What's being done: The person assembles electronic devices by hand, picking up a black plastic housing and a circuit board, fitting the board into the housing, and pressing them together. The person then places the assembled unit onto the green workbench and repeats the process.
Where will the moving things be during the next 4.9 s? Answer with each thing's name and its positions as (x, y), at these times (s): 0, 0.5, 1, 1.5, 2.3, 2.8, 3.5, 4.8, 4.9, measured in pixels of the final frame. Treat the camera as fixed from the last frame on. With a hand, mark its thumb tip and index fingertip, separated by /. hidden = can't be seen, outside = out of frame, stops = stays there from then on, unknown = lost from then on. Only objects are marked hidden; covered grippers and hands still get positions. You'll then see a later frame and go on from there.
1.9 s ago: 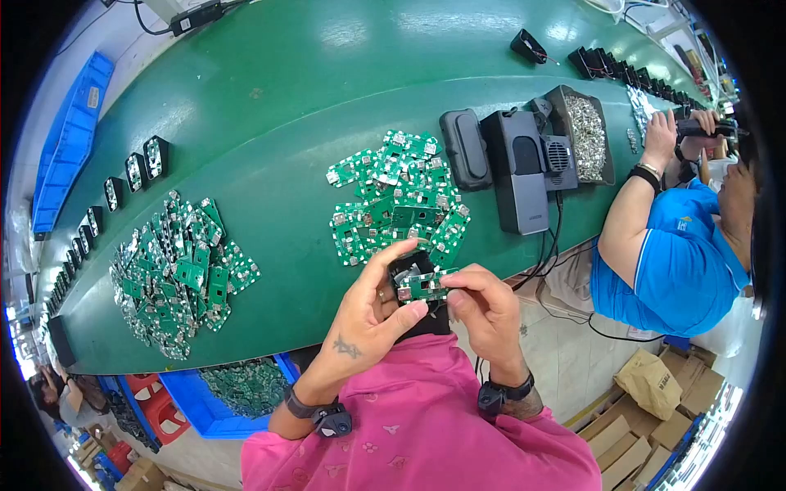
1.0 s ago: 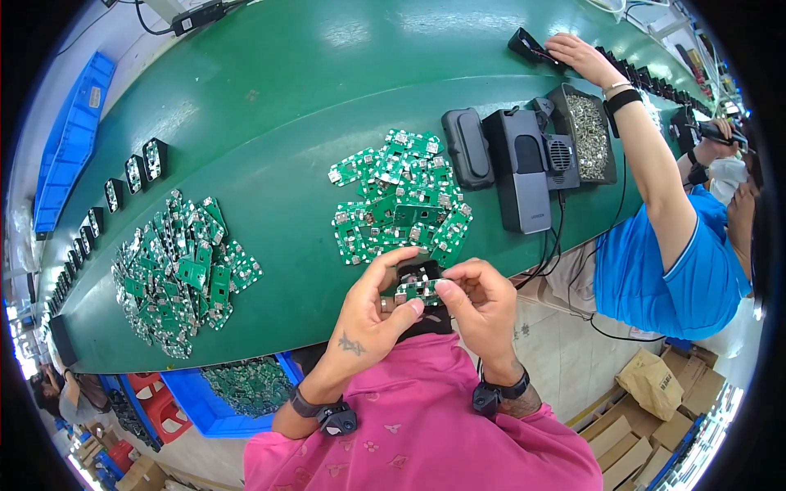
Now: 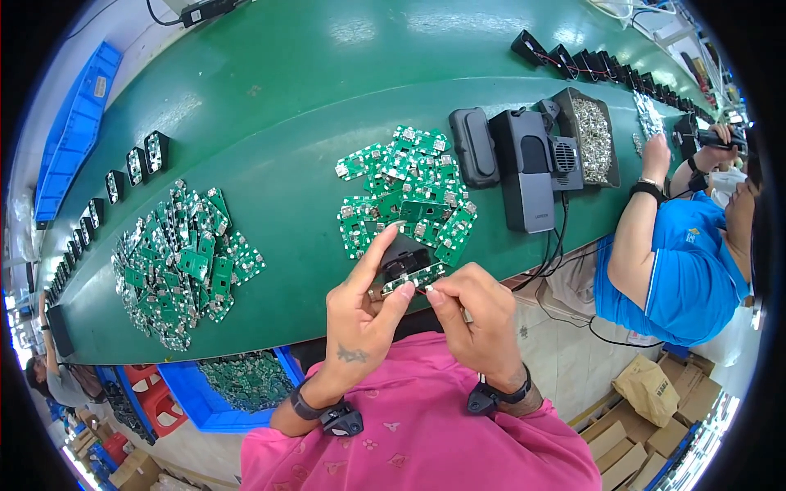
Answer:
black plastic housing: (404, 259) (414, 271) (410, 264) (380, 266) (372, 279) (394, 269) (402, 263) (382, 274) (382, 274)
green circuit board: (414, 280) (412, 293) (407, 284) (389, 283) (384, 303) (415, 291) (425, 303) (402, 304) (402, 305)
left hand: (407, 286)/(389, 225) (407, 299)/(406, 241) (395, 293)/(398, 247) (384, 294)/(371, 242) (377, 295)/(376, 241) (407, 281)/(406, 221) (372, 271)/(364, 223) (350, 296)/(357, 244) (348, 296)/(355, 245)
right hand: (434, 294)/(438, 292) (426, 303)/(433, 302) (418, 297)/(419, 296) (398, 273)/(405, 261) (407, 280)/(414, 284) (432, 279)/(439, 290) (402, 284)/(418, 292) (382, 285)/(398, 295) (383, 284)/(398, 294)

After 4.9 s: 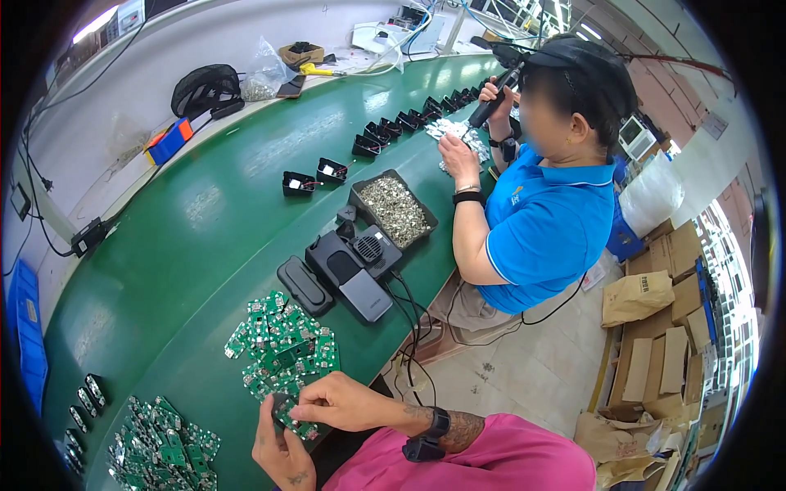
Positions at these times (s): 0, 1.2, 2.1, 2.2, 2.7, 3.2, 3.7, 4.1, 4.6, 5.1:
black plastic housing: (284, 409) (278, 416) (244, 425) (244, 426) (137, 383) (119, 360) stops
green circuit board: (301, 421) (285, 426) (226, 435) (226, 436) (139, 381) (118, 360) stops
left hand: (284, 434)/(265, 398) (268, 417)/(260, 400) (277, 417)/(269, 397) (278, 418)/(270, 399) (145, 368)/(143, 349) (113, 359)/(108, 345) (249, 409)/(200, 364) (314, 396)/(239, 350) (312, 386)/(237, 345) (293, 379)/(228, 348)
right hand: (294, 415)/(314, 416) (286, 417)/(268, 388) (293, 411)/(271, 387) (292, 411)/(272, 389) (297, 413)/(286, 399) (297, 423)/(292, 418) (335, 382)/(332, 354) (327, 374)/(327, 327) (314, 370)/(322, 325) (310, 372)/(320, 327)

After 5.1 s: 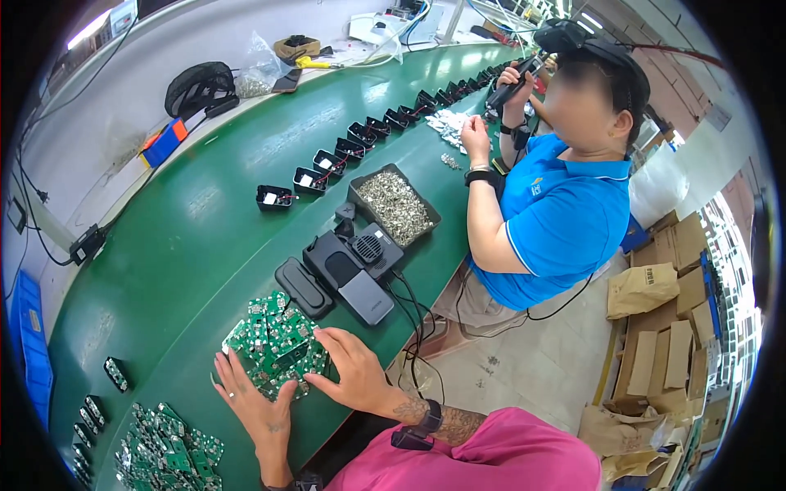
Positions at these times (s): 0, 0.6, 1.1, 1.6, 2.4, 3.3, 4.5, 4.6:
left hand: (295, 382)/(228, 353) (253, 381)/(252, 393) (322, 392)/(249, 339) unknown
right hand: (312, 375)/(321, 330) (311, 374)/(320, 329) (318, 371)/(325, 326) (317, 373)/(322, 328) (319, 370)/(325, 325) (332, 384)/(328, 336) (336, 373)/(331, 326) (336, 372)/(330, 325)

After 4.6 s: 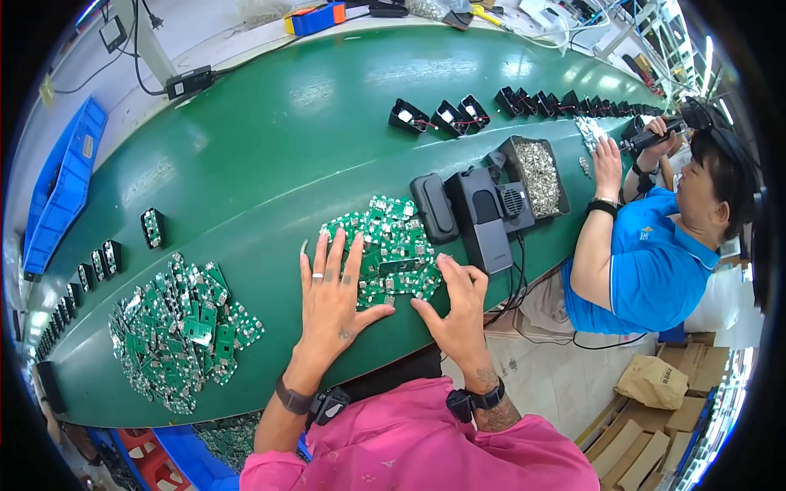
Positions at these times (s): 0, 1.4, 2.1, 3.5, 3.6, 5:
black plastic housing: (409, 118) (409, 118) (402, 121) (328, 330) (326, 329) (361, 316)
green circuit board: hidden (347, 289) (369, 133) (363, 348) (362, 352) (347, 340)
left hand: (390, 310)/(359, 239) (362, 300)/(341, 274) (326, 312)/(307, 286) (353, 360)/(311, 297) (351, 357)/(308, 296) (355, 348)/(339, 296)
right hand: (420, 304)/(444, 257) (362, 312)/(358, 272) (382, 159)/(387, 138) (377, 364)/(369, 330) (377, 367)/(367, 334) (353, 345)/(344, 333)

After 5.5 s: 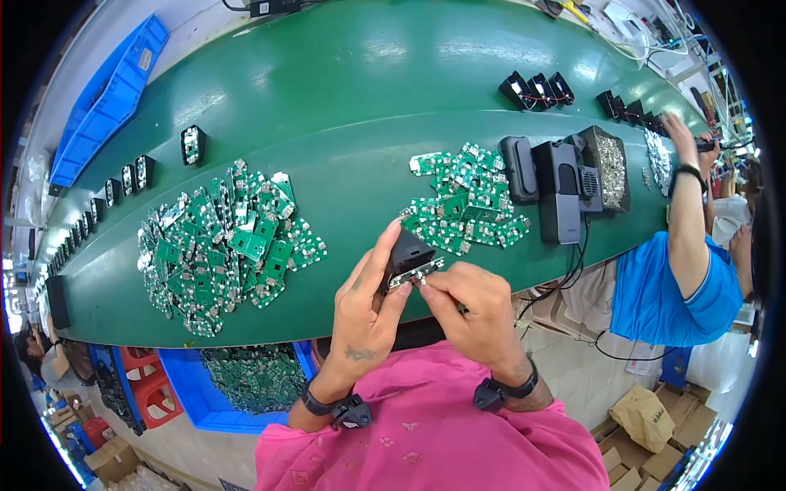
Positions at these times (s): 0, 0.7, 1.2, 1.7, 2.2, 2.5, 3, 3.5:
black plastic housing: (409, 254) (420, 275) (416, 267) (400, 277) (422, 276) (399, 259) (432, 267) (415, 275)
green circuit board: (415, 273) (420, 294) (422, 282) (416, 280) (441, 283) (420, 286) (429, 293) (415, 285)
left hand: (402, 284)/(386, 223) (408, 305)/(425, 244) (407, 296)/(416, 244) (406, 306)/(397, 249) (408, 299)/(405, 251) (390, 284)/(373, 236) (397, 284)/(413, 243) (397, 291)/(403, 247)
right hand: (428, 290)/(430, 287) (438, 307)/(438, 302) (430, 293)/(434, 292) (422, 276)/(423, 273) (429, 269)/(438, 288) (414, 289)/(430, 297) (427, 285)/(435, 293) (418, 272)/(437, 286)

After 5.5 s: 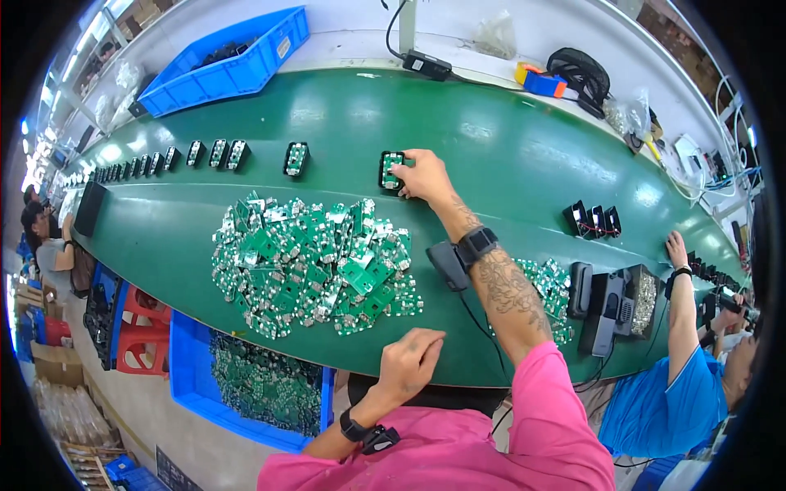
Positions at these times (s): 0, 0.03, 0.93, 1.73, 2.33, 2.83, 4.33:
black plastic housing: (576, 218) (576, 218) (467, 343) (437, 317) (464, 329) (472, 331) (467, 326)
left hand: (437, 339)/(440, 334) (440, 340)/(443, 334) (479, 353)/(480, 314) (451, 338)/(454, 334) (464, 353)/(463, 307) (475, 349)/(473, 311) (458, 349)/(476, 316)
right hand: (392, 167)/(394, 156) (397, 167)/(401, 155) (473, 344)/(488, 309) (486, 348)/(482, 333) (475, 347)/(483, 327) (471, 348)/(470, 336) (478, 355)/(481, 353)

